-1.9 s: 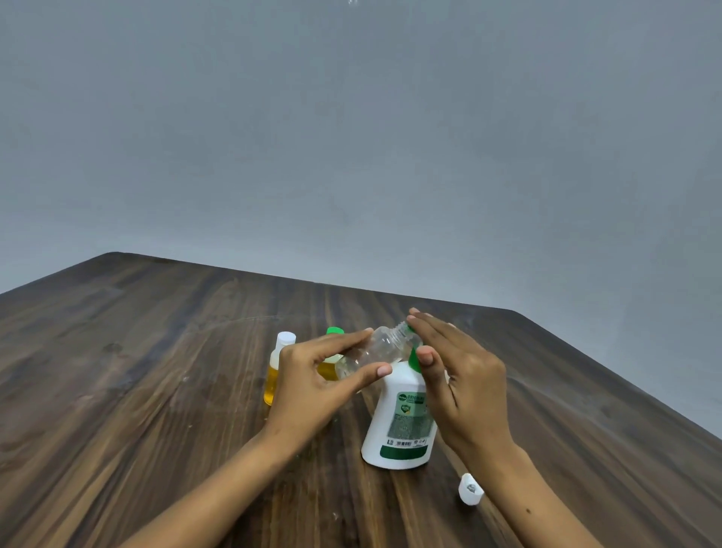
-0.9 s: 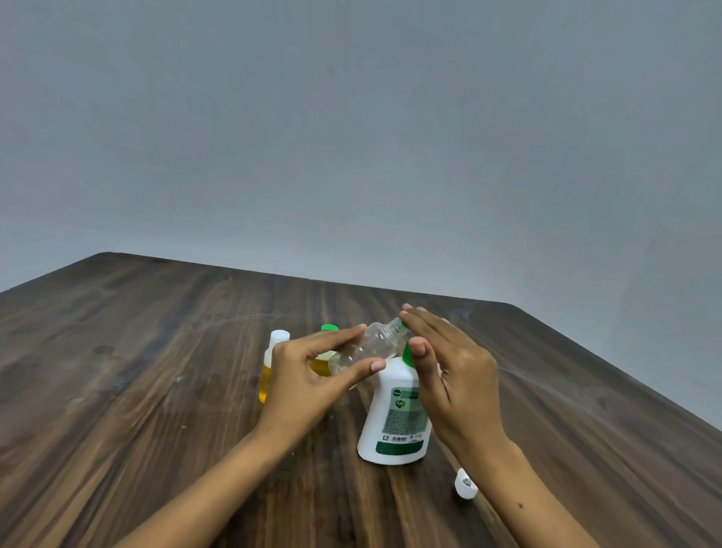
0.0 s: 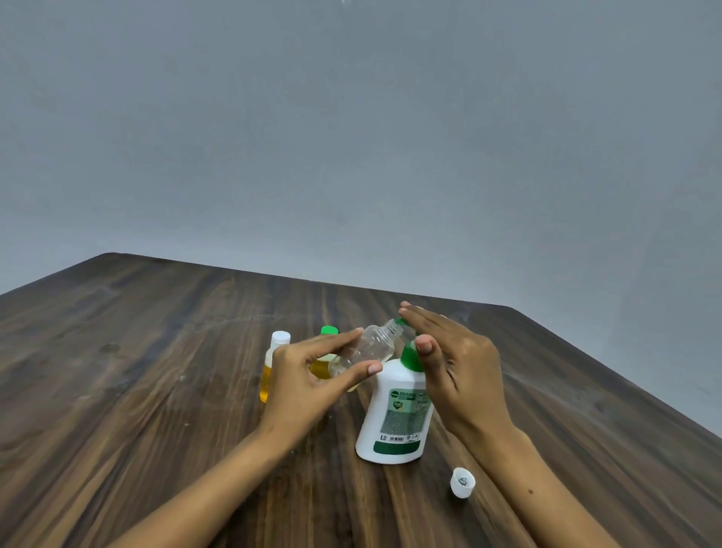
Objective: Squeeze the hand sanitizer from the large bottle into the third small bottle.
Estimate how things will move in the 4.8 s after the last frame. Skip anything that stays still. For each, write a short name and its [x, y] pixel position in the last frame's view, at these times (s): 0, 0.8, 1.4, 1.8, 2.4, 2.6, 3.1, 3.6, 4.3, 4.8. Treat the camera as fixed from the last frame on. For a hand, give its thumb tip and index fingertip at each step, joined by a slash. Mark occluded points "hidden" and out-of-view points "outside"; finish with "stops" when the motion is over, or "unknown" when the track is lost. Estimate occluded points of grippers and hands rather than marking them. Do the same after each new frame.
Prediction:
right hand: [425, 325]/[399, 308] [410, 334]/[395, 318] [416, 331]/[398, 314] [417, 333]/[399, 316] [418, 333]/[401, 312] [420, 328]/[402, 308] [417, 331]/[399, 316] [425, 322]/[401, 308] [439, 321]/[405, 307] [431, 324]/[401, 310]

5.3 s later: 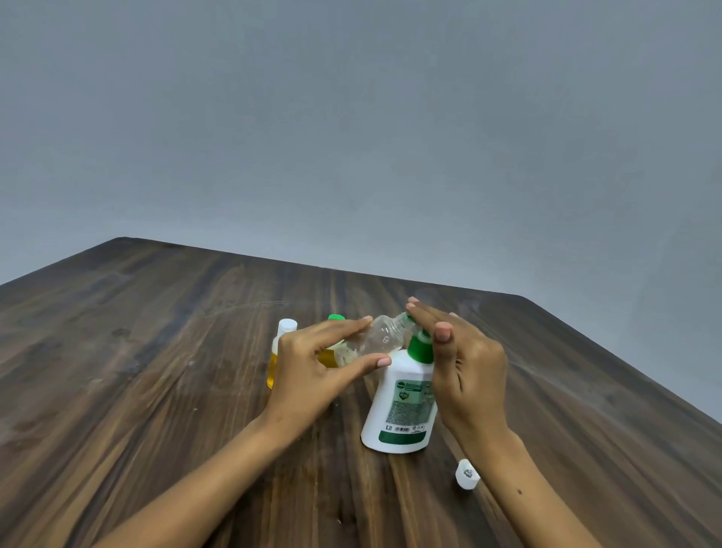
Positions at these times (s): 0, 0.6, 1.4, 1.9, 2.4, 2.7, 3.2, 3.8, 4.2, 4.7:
right hand: [451, 316]/[411, 303] [439, 326]/[413, 308] [445, 315]/[412, 302] [450, 306]/[408, 297] [445, 316]/[408, 308] [444, 315]/[407, 306] [450, 310]/[407, 305] [446, 315]/[407, 308] [447, 320]/[409, 309] [452, 310]/[412, 299]

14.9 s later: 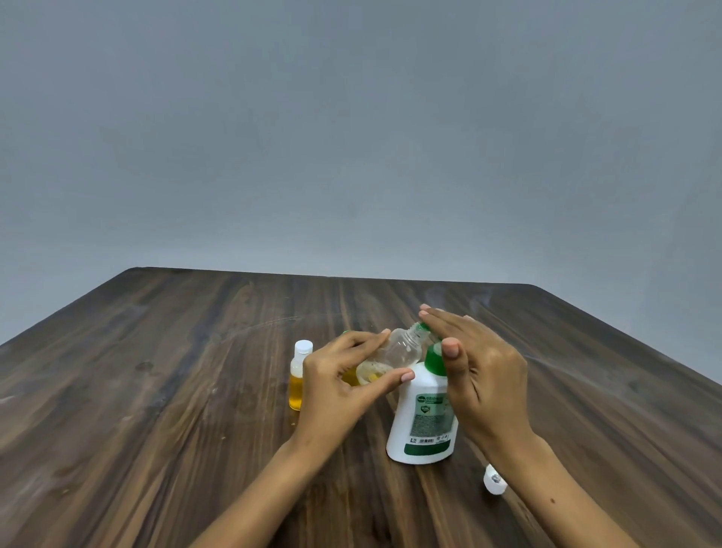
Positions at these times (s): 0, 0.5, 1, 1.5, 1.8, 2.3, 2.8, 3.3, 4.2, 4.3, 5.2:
right hand: [452, 329]/[421, 311] [451, 339]/[422, 316] [455, 339]/[421, 320] [465, 332]/[424, 311] [467, 332]/[423, 313] [461, 345]/[424, 320] [465, 336]/[425, 315] [469, 335]/[430, 311] [452, 339]/[423, 318] [457, 334]/[425, 316] [450, 336]/[420, 323]

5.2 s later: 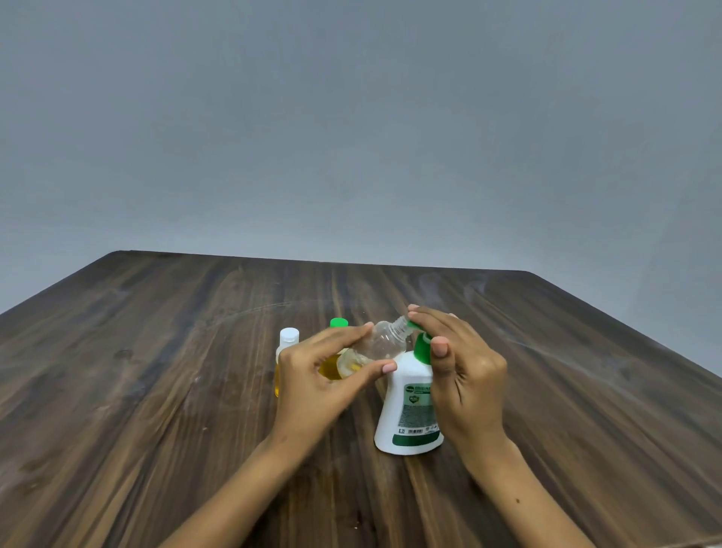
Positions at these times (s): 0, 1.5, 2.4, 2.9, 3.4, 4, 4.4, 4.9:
left hand: [392, 365]/[373, 326] [398, 358]/[379, 312] stops
right hand: [441, 327]/[411, 312] [460, 319]/[418, 301] [455, 322]/[417, 302] [452, 323]/[416, 309] [458, 327]/[419, 302] [452, 323]/[415, 308] [454, 320]/[417, 304] [445, 320]/[411, 305]

